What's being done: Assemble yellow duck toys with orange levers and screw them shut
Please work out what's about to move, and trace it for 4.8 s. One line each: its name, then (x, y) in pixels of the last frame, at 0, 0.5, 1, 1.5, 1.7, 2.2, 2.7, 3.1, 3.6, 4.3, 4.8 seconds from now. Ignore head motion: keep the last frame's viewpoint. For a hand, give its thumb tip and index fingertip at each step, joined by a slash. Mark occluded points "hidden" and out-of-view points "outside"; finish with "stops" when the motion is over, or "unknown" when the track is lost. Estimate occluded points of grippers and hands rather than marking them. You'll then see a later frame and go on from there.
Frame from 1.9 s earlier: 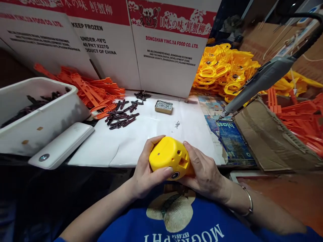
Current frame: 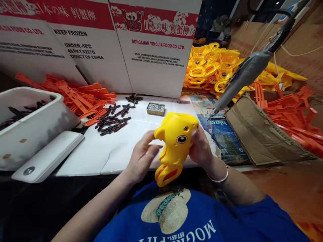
yellow duck toy with orange lever: (175, 147) (174, 146) (170, 155) (164, 158) (164, 159) (165, 159) (170, 148) (167, 150) (169, 153) (164, 153) (154, 158)
left hand: (163, 147)/(166, 134) (182, 157)/(175, 149) (162, 147)/(153, 157) (155, 146)/(145, 159) (160, 151)/(157, 146) (168, 159)/(165, 137) (173, 164)/(168, 151) (171, 164)/(169, 156) (173, 176)/(168, 161) (171, 170)/(167, 161) (157, 168)/(152, 135)
right hand: (189, 129)/(178, 122) (190, 132)/(180, 128) (184, 149)/(173, 135) (176, 149)/(170, 133) (176, 149)/(173, 133) (172, 151)/(172, 135) (183, 139)/(174, 128) (169, 164)/(165, 139) (168, 168)/(166, 151) (169, 167)/(164, 149) (159, 182)/(154, 145)

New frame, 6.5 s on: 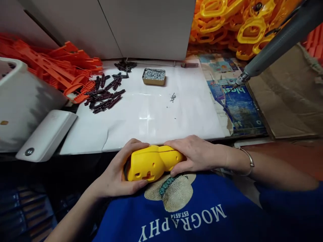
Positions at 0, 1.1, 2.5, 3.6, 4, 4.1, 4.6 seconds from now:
yellow duck toy with orange lever: (155, 163) (165, 120) (169, 130) (169, 129) (172, 130) (171, 130) (174, 125)
left hand: (148, 180)/(150, 147) (141, 128)/(154, 107) (170, 153)/(168, 141) (167, 150)/(168, 136) (168, 153)/(169, 137) (167, 153)/(169, 136) (170, 150)/(168, 130)
right hand: (169, 178)/(164, 154) (173, 131)/(163, 119) (164, 154)/(161, 134) (165, 150)/(162, 134) (166, 149)/(162, 137) (167, 148)/(163, 136) (170, 145)/(163, 131)

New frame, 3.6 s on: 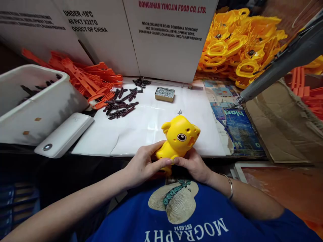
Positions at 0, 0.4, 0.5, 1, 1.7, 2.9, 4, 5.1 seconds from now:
left hand: (174, 160)/(174, 148) (174, 163)/(175, 148) (174, 163)/(175, 148) (177, 160)/(176, 142) (179, 158)/(176, 142) (178, 160)/(177, 145) (179, 169)/(171, 154) (179, 158)/(173, 150)
right hand: (172, 160)/(169, 145) (173, 159)/(168, 148) (173, 159)/(169, 147) (177, 156)/(170, 142) (181, 156)/(175, 143) (178, 160)/(171, 146) (175, 168)/(168, 150) (176, 159)/(170, 143)

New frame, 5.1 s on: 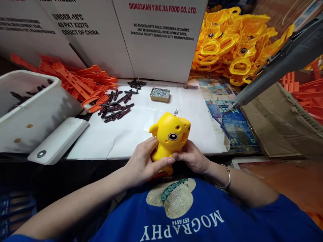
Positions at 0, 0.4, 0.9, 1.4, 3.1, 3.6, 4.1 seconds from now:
yellow duck toy with orange lever: (169, 141) (168, 140) (167, 153) (154, 146) (185, 153) (182, 151) (166, 163)
left hand: (175, 158)/(168, 150) (151, 148)/(157, 124) (169, 164)/(165, 133) (125, 151)/(132, 123) (186, 160)/(175, 119) (177, 184)/(166, 125) (178, 112)/(176, 102)
right hand: (172, 159)/(165, 143) (167, 159)/(169, 139) (170, 176)/(168, 131) (168, 178)/(165, 128) (187, 159)/(184, 112) unknown

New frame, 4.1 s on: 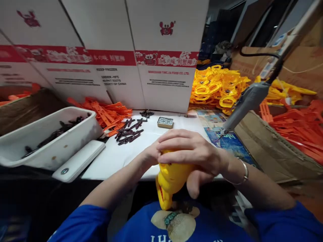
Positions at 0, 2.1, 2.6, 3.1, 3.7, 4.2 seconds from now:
yellow duck toy with orange lever: (172, 173) (188, 156) (190, 159) (186, 161) (192, 160) (192, 160)
left hand: (180, 137)/(179, 130) (167, 169)/(168, 157) (170, 169)/(167, 166) (164, 174)/(161, 164) (160, 170)/(162, 161) (163, 168)/(166, 160)
right hand: (188, 204)/(164, 162) (217, 137)/(201, 140) (212, 140)/(199, 143) (203, 156)/(197, 143) (172, 164)/(173, 159) (173, 164)/(174, 160)

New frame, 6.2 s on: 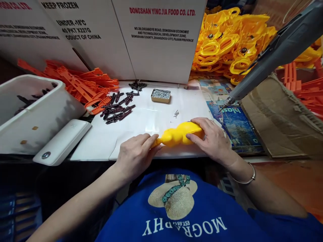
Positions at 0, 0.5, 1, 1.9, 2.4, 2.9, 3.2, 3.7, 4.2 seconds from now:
yellow duck toy with orange lever: (176, 136) (175, 134) (176, 132) (177, 132) (156, 146) (153, 155) (153, 135) (168, 144) (164, 132)
left hand: (160, 145)/(157, 138) (158, 143)/(156, 134) (170, 138)/(166, 128) (174, 144)/(170, 114) (174, 154)/(178, 122) (181, 154)/(178, 137) (171, 136)/(161, 108) (176, 147)/(173, 120) (170, 137)/(167, 122)
right hand: (187, 133)/(190, 124) (188, 136)/(190, 124) (186, 133)/(189, 121) (183, 150)/(187, 115) (178, 158)/(173, 118) (176, 142)/(173, 144) (166, 140)/(171, 108) (195, 130)/(179, 104) (174, 117)/(167, 95)

